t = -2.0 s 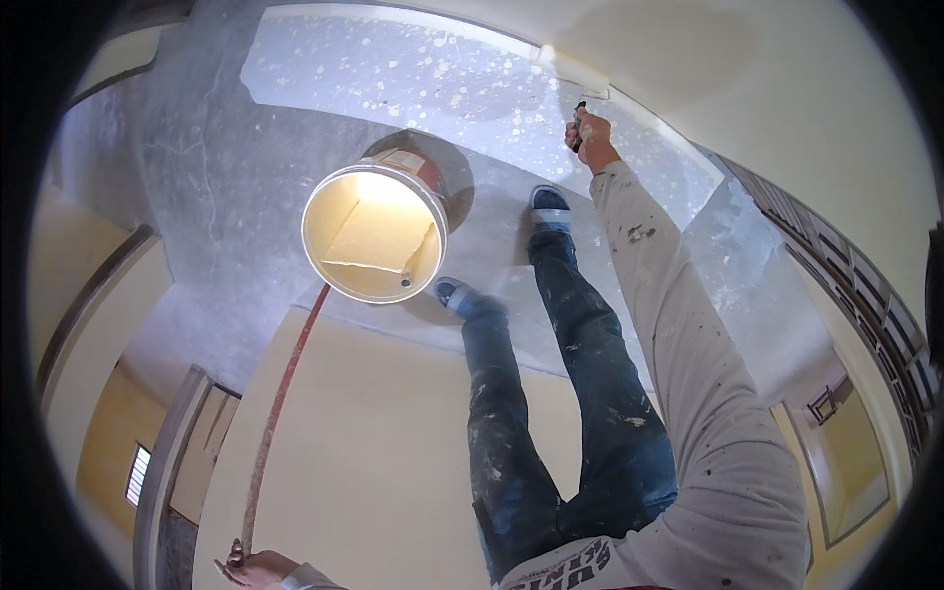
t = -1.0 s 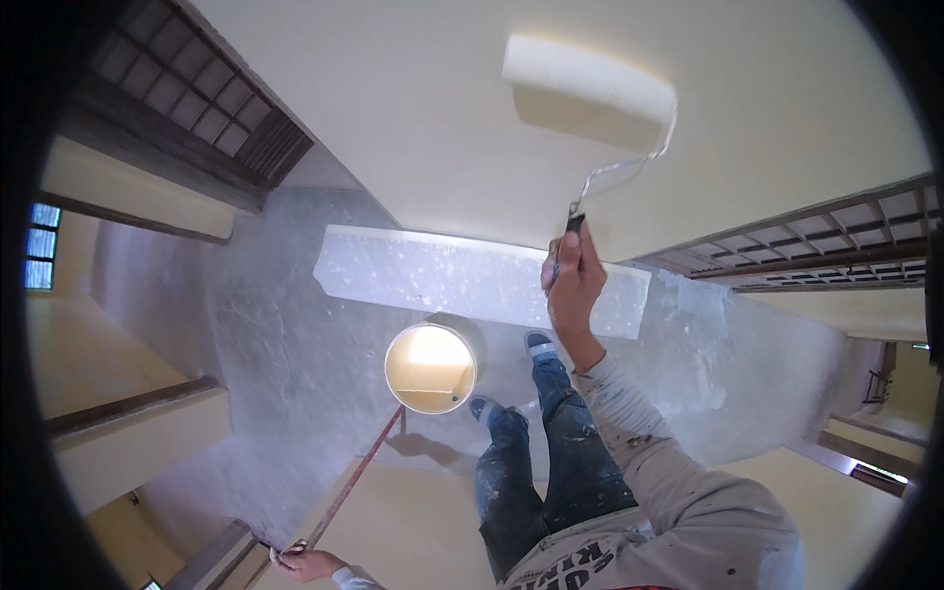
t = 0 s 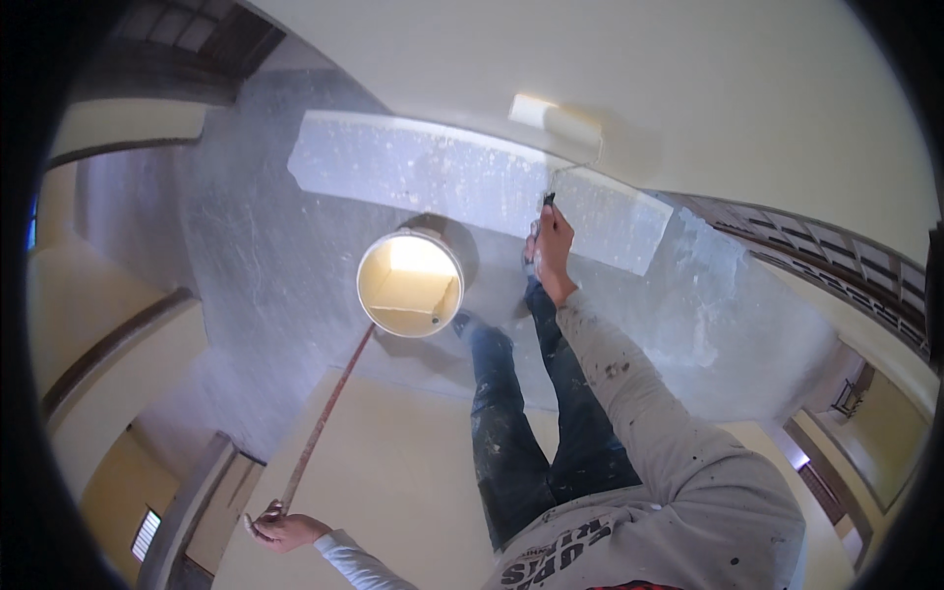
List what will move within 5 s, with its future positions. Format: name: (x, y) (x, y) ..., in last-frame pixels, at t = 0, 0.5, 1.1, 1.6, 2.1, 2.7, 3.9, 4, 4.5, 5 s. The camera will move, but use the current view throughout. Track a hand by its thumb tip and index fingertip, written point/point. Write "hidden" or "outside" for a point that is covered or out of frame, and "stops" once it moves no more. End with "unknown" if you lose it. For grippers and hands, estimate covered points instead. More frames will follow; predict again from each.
paint roller: (558, 121) (523, 147) (538, 114) outside hidden (517, 119) (619, 80) (636, 67) hidden (642, 127)
long red extension pole: (325, 417) (332, 417) (331, 422) (315, 427) (318, 427) (324, 411) (335, 424) (331, 428) (334, 442) (334, 485)
left hand: (255, 523)/(245, 514) (269, 540)/(258, 532) (269, 537)/(258, 527) (251, 509)/(242, 497) (253, 504)/(243, 492) (258, 520)/(248, 510) (271, 530)/(263, 520) (272, 531)/(262, 519) (280, 515)/(270, 502) (253, 547)/(243, 532)
right hand: (546, 207)/(534, 216) (530, 175)/(526, 181) (529, 203)/(520, 216) (604, 165)/(600, 119) (590, 124)/(590, 83) (510, 191)/(505, 206) (581, 225)/(575, 205) (590, 230)/(589, 202) (713, 174)/(695, 127) (596, 255)/(584, 256)

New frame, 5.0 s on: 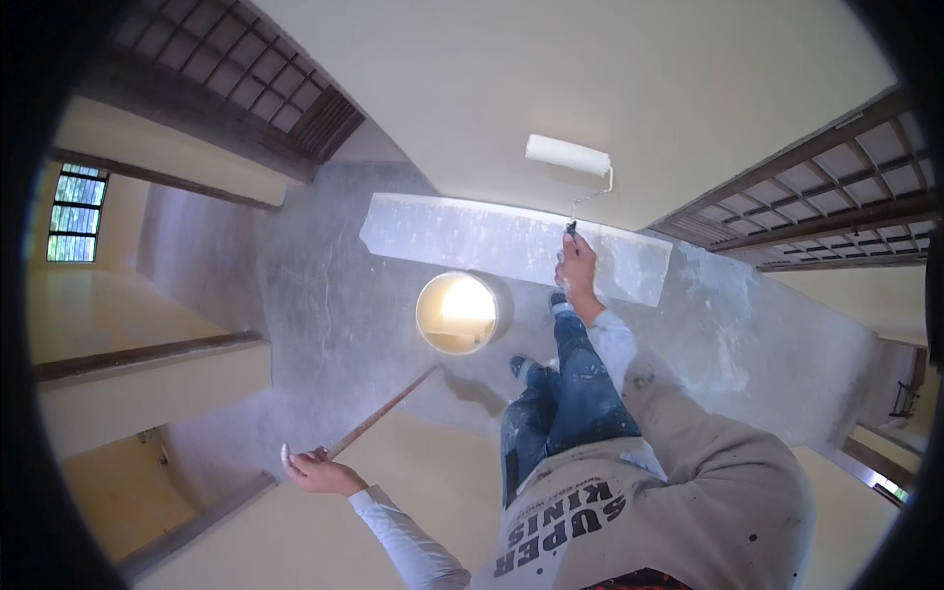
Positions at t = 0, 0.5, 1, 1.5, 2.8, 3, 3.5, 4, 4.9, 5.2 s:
paint roller: (569, 155) (608, 243) (705, 258) (728, 263) (640, 233) (597, 208) (546, 94) (572, 160) (622, 182) (607, 210)
long red extension pole: (381, 413) (541, 402) (656, 362) (688, 361) (632, 334) (591, 347) (539, 381) (533, 390) (542, 365) (525, 370)
left hand: (291, 456)/(287, 444) (522, 452)/(530, 418) (572, 182)/(581, 171) (550, 121)/(533, 114) (663, 320)/(661, 323) (598, 345)/(600, 360) (519, 401)/(534, 414) (499, 413)/(518, 423) (504, 408)/(523, 419) (467, 432)/(483, 442)
right hand: (563, 238)/(557, 243) (589, 364)/(588, 357) (669, 339)/(665, 340) (698, 335)/(698, 337) (612, 329)/(617, 322) (586, 313)/(584, 315) (542, 190)/(540, 185) (566, 234)/(557, 242) (622, 245)/(618, 258) (609, 246)/(607, 255)

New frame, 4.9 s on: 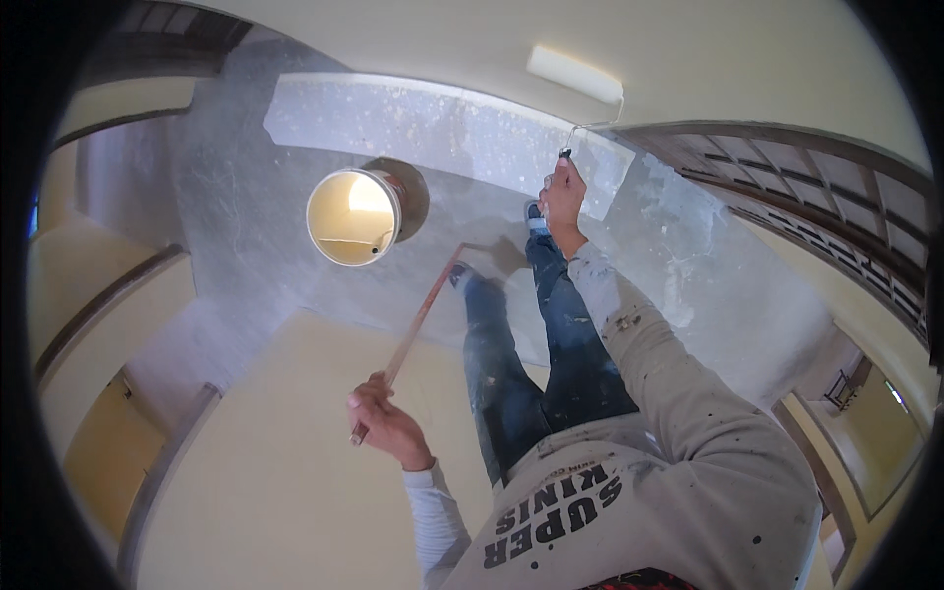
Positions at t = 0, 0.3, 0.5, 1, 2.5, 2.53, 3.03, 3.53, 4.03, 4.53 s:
paint roller: (577, 75) (557, 104) (538, 112) (553, 93) (539, 84) (537, 87) (510, 106) (525, 48) hidden (516, 55)
long red extension pole: (410, 336) (408, 317) (410, 306) (400, 307) (382, 338) (382, 335) (397, 313) (375, 328) (362, 348) (373, 327)
left hand: (356, 398)/(382, 408) (319, 422)/(343, 426) (307, 431)/(324, 433) (299, 418)/(317, 420) (296, 422)/(323, 433) (293, 421)/(320, 432) (289, 417)/(311, 425) (287, 411)/(316, 422) (293, 396)/(323, 403) (290, 406)/(321, 416)
right hand: (561, 160)/(552, 176) (552, 148)/(546, 159) (538, 143)/(535, 150) (543, 162)/(533, 166) (530, 158)/(521, 166) (531, 156)/(522, 164) (513, 134)/(510, 139) (505, 143)/(498, 138) (547, 23)/(520, 14) (500, 141)/(492, 149)

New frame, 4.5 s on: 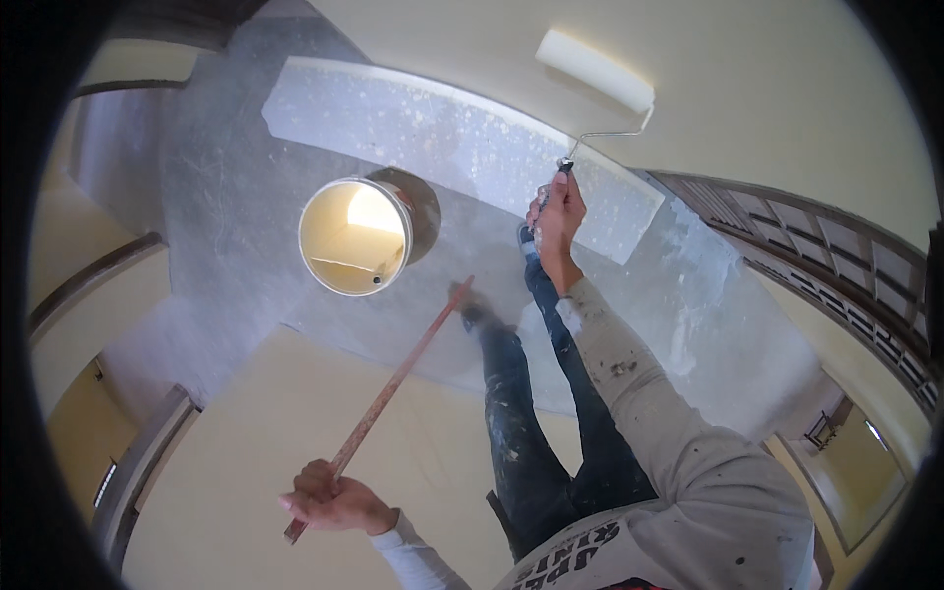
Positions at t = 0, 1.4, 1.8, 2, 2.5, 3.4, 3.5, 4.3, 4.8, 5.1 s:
paint roller: (597, 71) hidden hidden outside (519, 94) outside outside (518, 8) (484, 90) (479, 90)
long red extension pole: (383, 398) (358, 419) (338, 425) (339, 407) (357, 358) (329, 372) (327, 376) (329, 362) (345, 339) (336, 344)
left hand: (279, 498)/(319, 507) (287, 454)/(334, 448) (273, 449)/(321, 447) (261, 448)/(305, 458) (247, 452)/(290, 469) (238, 430)/(276, 446) (238, 425)/(276, 441) (230, 428)/(266, 448) (208, 426)/(245, 445) (210, 427)/(246, 447)
right hand: (560, 172)/(548, 181) (610, 80)/(582, 60) outside (552, 105)/(530, 99) (509, 152)/(500, 155) (501, 127)/(489, 118) (504, 93)/(499, 72) (473, 124)/(465, 120) (476, 128)/(471, 134) (472, 125)/(469, 131)

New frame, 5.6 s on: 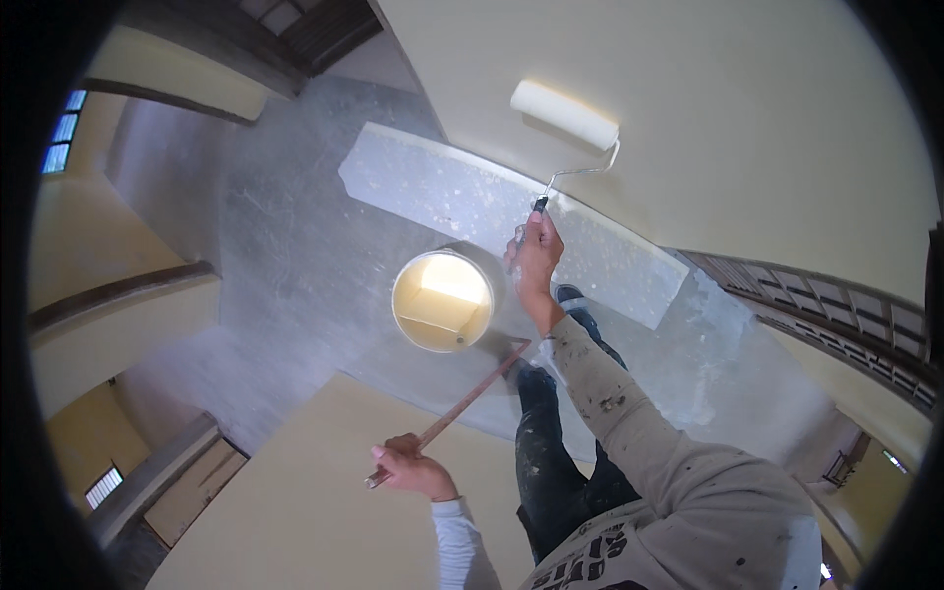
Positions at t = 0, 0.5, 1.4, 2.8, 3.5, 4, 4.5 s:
paint roller: (568, 115) (570, 137) (544, 227) (481, 302) (448, 308) (432, 303) (441, 302)
long red extension pole: (450, 416) (454, 456) (478, 452) (462, 442) (462, 457) (450, 450) (454, 449)
left hand: (373, 448)/(403, 459) (376, 479)/(401, 484) (403, 516)/(433, 523) (398, 510)/(424, 518) (454, 528)/(475, 543) (436, 536)/(459, 548) (413, 552)/(444, 559)
right hand: (535, 211)/(523, 219) (527, 331)/(534, 304) (537, 268)/(535, 278) (511, 368)/(513, 365) (463, 345)/(468, 341) (450, 307)/(451, 308) (450, 293)/(451, 292)

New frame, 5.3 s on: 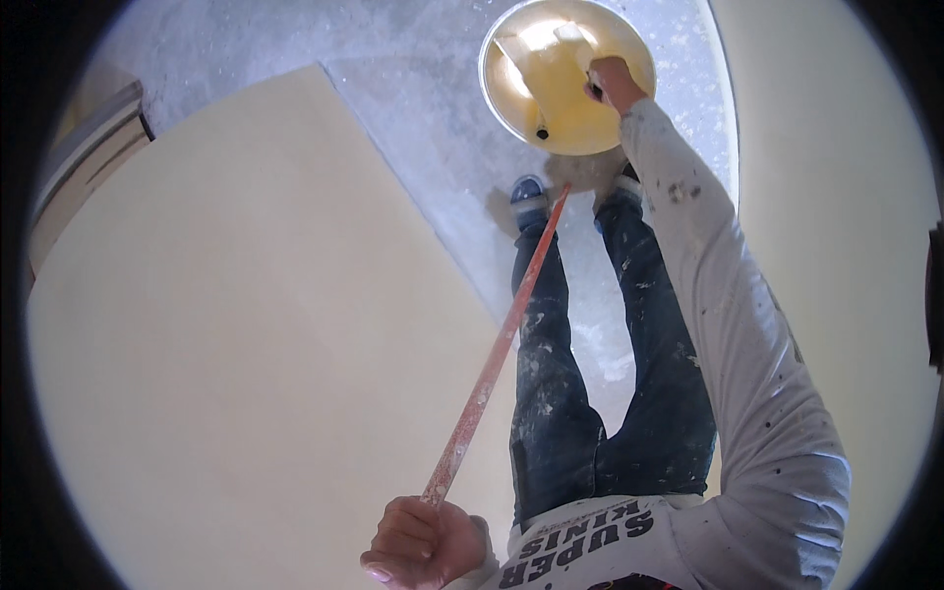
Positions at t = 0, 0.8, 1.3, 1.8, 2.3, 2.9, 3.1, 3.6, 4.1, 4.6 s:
paint roller: (558, 68) (539, 78) (557, 62) (547, 50) (618, 106) (797, 372) (807, 395) (819, 359) (844, 425) hidden
long red extension pole: (496, 360) (502, 378) (510, 386) (502, 456) (487, 476) (549, 445) (540, 407) (542, 387) (546, 385) (515, 370)
left hand: (386, 576)/(414, 560) (400, 572)/(429, 562) (442, 566)/(465, 545) (430, 546)/(482, 517) (438, 486)/(469, 478) (376, 488)/(405, 488) (343, 452)/(368, 456) (369, 466)/(378, 481) (375, 471)/(389, 469) (335, 430)/(350, 433)
right hand: (587, 64)/(589, 64) (581, 100)/(586, 104) (593, 94)/(591, 91) (576, 78)/(581, 85) (643, 302)/(644, 257) (702, 414)/(686, 406) (731, 418)/(720, 407) (779, 367)/(769, 361) (784, 440)/(780, 425) (807, 565)/(817, 548)

